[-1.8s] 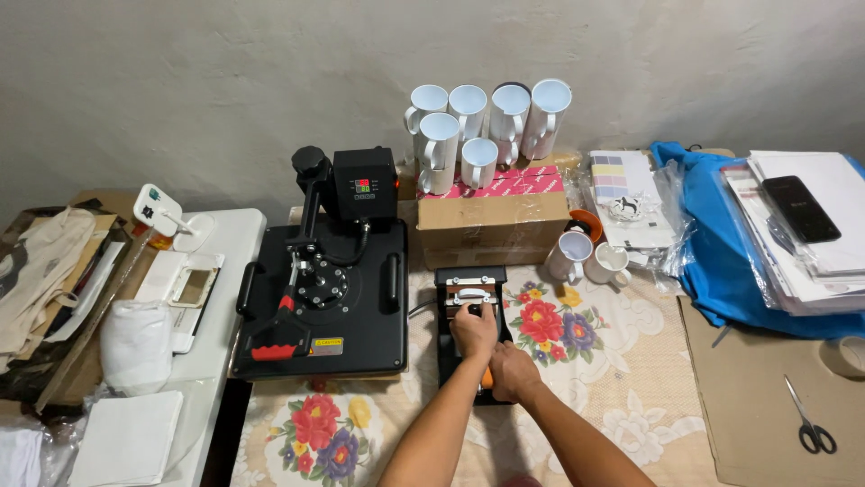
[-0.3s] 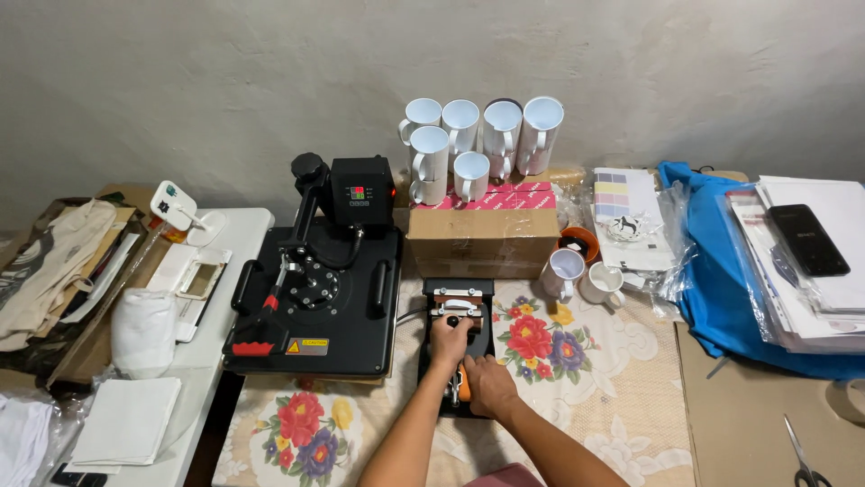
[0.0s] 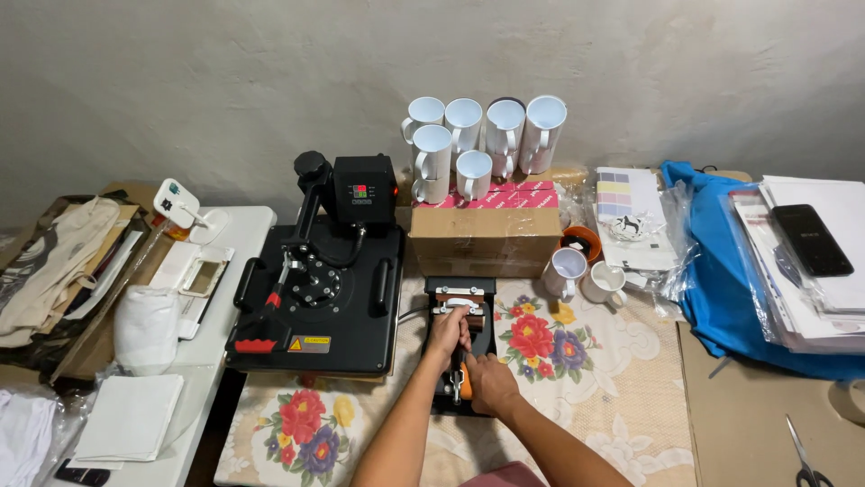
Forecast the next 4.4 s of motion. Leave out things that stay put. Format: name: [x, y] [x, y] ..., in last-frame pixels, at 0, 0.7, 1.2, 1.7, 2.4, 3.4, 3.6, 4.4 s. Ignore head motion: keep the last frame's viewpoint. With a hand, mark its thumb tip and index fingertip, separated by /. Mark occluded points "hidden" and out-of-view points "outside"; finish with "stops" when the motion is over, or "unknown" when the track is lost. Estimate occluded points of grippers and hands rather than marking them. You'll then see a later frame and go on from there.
left hand: [469, 307]/[464, 332] [481, 308]/[474, 320] [474, 303]/[472, 318] [475, 304]/[473, 319] [476, 306]/[473, 317] [476, 307]/[473, 317] [476, 307]/[474, 317] [478, 308]/[466, 323]

